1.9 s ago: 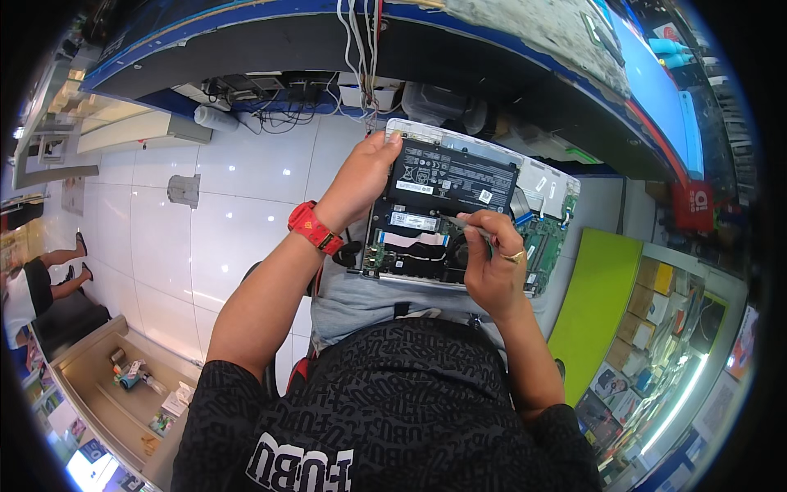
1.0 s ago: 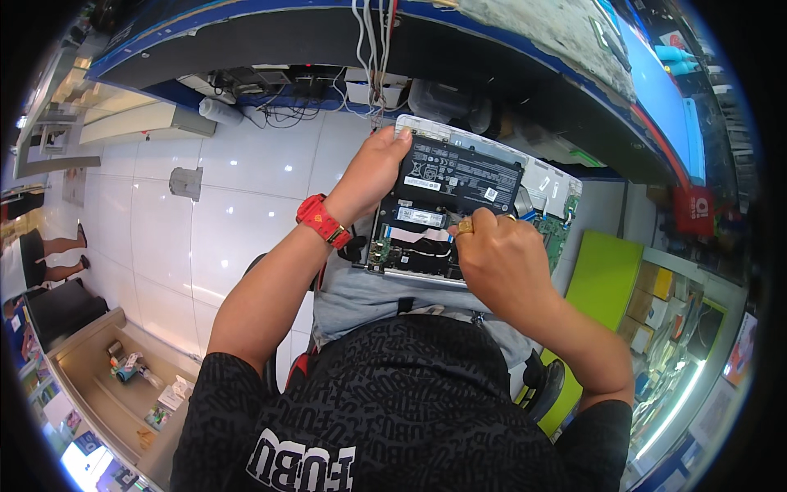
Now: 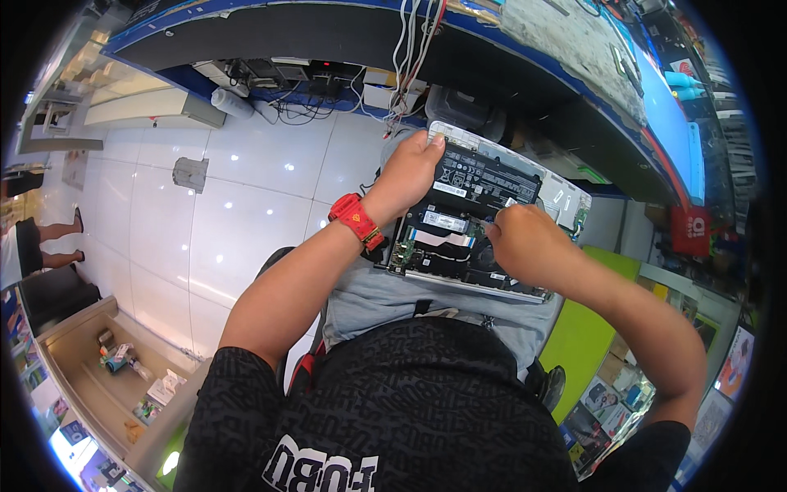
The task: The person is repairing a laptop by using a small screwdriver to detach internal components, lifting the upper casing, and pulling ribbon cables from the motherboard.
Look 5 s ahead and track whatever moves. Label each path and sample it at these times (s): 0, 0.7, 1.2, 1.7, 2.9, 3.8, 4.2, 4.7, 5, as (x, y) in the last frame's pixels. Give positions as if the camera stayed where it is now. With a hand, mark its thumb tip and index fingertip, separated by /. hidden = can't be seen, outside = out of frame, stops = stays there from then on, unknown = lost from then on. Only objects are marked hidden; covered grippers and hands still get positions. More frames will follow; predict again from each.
small silver screwdriver: (483, 224) (479, 221) (482, 221) (483, 222) (568, 43) (542, 245) (537, 240) (530, 234) (527, 233)
right hand: (499, 236)/(502, 239) (497, 237)/(498, 232) (503, 230)/(501, 222) (500, 239)/(498, 235) (561, 35)/(531, 2) (547, 252)/(548, 249) (545, 249)/(545, 248) (538, 258)/(545, 255) (537, 255)/(543, 253)

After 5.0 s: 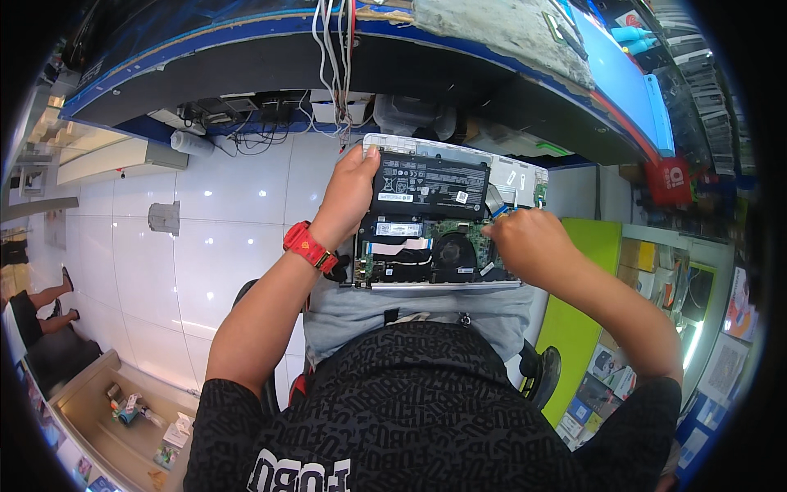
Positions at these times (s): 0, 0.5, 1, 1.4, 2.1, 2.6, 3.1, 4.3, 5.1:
small silver screwdriver: (486, 224) (493, 222) (515, 235) (536, 53) (496, 25) (430, 148) (408, 149) hidden (391, 145)
right hand: (499, 243)/(506, 240) (504, 233)/(509, 233) (515, 238)/(512, 231) (542, 65)/(539, 56) (493, 16)/outside (431, 149)/(435, 146) (413, 151)/(420, 153) (396, 155)/(394, 150) (412, 147)/(415, 138)

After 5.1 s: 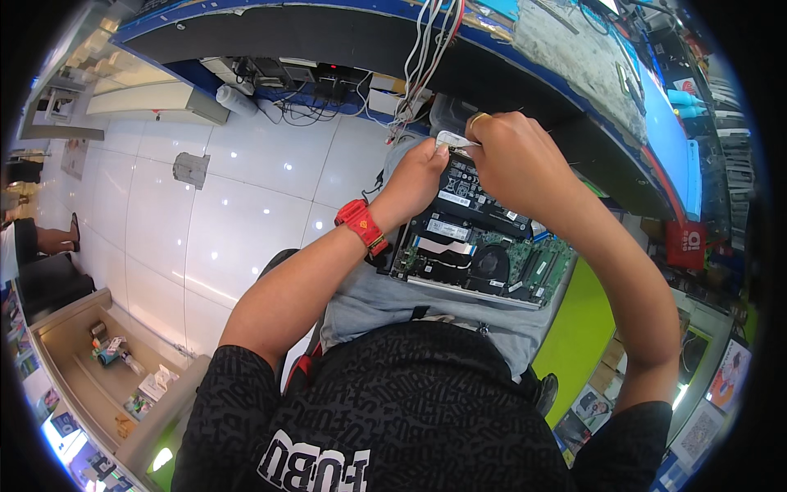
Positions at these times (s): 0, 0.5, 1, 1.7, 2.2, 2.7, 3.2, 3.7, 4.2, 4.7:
small silver screwdriver: (465, 149) (496, 159) (589, 54) (593, 73) (567, 215) (534, 254) (518, 190) (500, 170) stops
right hand: (485, 156)/(488, 148) (496, 162)/(491, 152) (579, 52)/(579, 39) (597, 89)/(591, 71) (570, 219)/(571, 219) (535, 258)/(536, 257) (522, 197)/(523, 194) (509, 177)/(511, 177) (510, 174)/(512, 175) (501, 182)/(503, 178)

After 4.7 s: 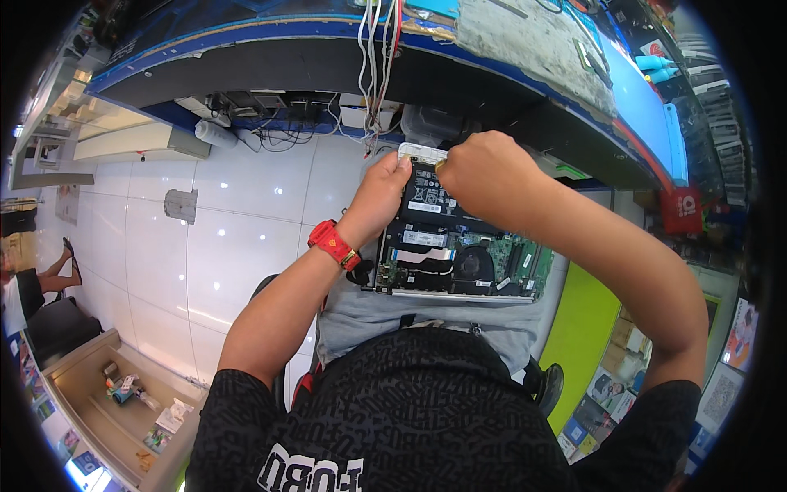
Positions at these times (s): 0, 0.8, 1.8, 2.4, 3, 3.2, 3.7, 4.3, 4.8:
silver laptop: (469, 231) (469, 231) (474, 230) (472, 230) (467, 215) (469, 208) (470, 213) (475, 222) (481, 221)
small silver screwdriver: (463, 168) (458, 163) (545, 49) (539, 54) (418, 230) (416, 225) hidden hidden hidden
right hand: (467, 184)/(469, 179) (470, 170)/(477, 164) (543, 60)/(541, 46) (537, 49)/(502, 8) (431, 243)/(436, 240) (435, 235)/(438, 237) (419, 249)/(423, 248) (405, 253)/(410, 246) (412, 248)/(417, 237)

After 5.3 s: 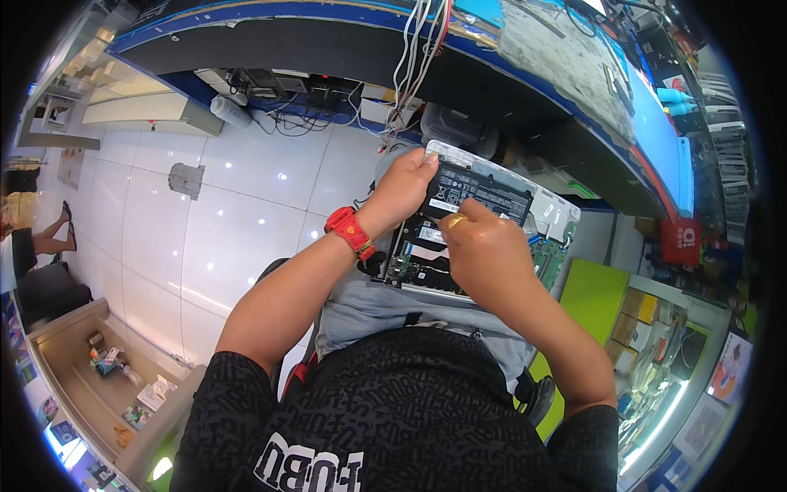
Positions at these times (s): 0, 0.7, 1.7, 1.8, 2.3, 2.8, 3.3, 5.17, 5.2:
silver laptop: (497, 221) (485, 234) (484, 232) (485, 234) (488, 237) (486, 236) (474, 240) (479, 253) (478, 260)
black laptop battery: (481, 193) (481, 193) (478, 200) (477, 201) (481, 204) (478, 204) (454, 89) hidden hidden
small silver screwdriver: (434, 220) (546, 51) (591, 55) (591, 55) (591, 55) (591, 55) (591, 55) hidden hidden
left hand: (434, 158)/(445, 168) (430, 157)/(441, 166) (429, 156)/(444, 167) (427, 157)/(442, 166) (426, 154)/(441, 162) (423, 157)/(439, 163) (426, 164)/(433, 176) (419, 168)/(418, 170) (419, 169)/(418, 171)
right hand: (455, 237)/(449, 230) (554, 55)/(534, 26) (488, 235)/(502, 180) (487, 237)/(504, 181) (495, 208)/(501, 187) (498, 194)/(499, 183) (496, 84)/(491, 83) (543, 272)/(563, 268) (542, 288)/(564, 282)

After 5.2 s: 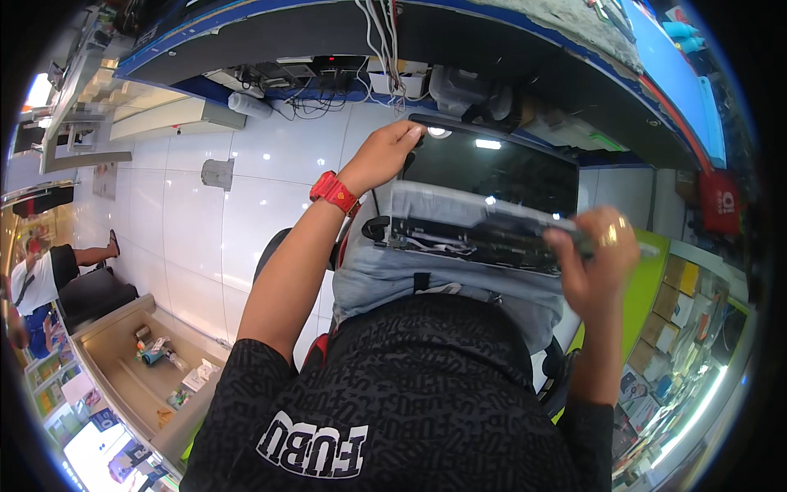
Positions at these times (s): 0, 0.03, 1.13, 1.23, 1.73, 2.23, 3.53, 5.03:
silver laptop: (484, 212) (483, 219) (479, 256) (479, 257) (484, 220) (484, 221) (491, 258) (479, 238)
left hand: (419, 129)/(423, 133) (420, 130)/(424, 134) (407, 250)/(405, 258) (407, 250)/(406, 256) (398, 244)/(401, 249) (404, 244)/(402, 249) (378, 251)/(381, 243) (358, 236)/(365, 226)
right hand: (550, 229)/(574, 223) (550, 247)/(574, 240) (569, 218)/(586, 214) (569, 219)/(585, 213) (568, 220)/(587, 214) (567, 221)/(585, 214) (536, 354)/(545, 343) (524, 323)/(530, 309)

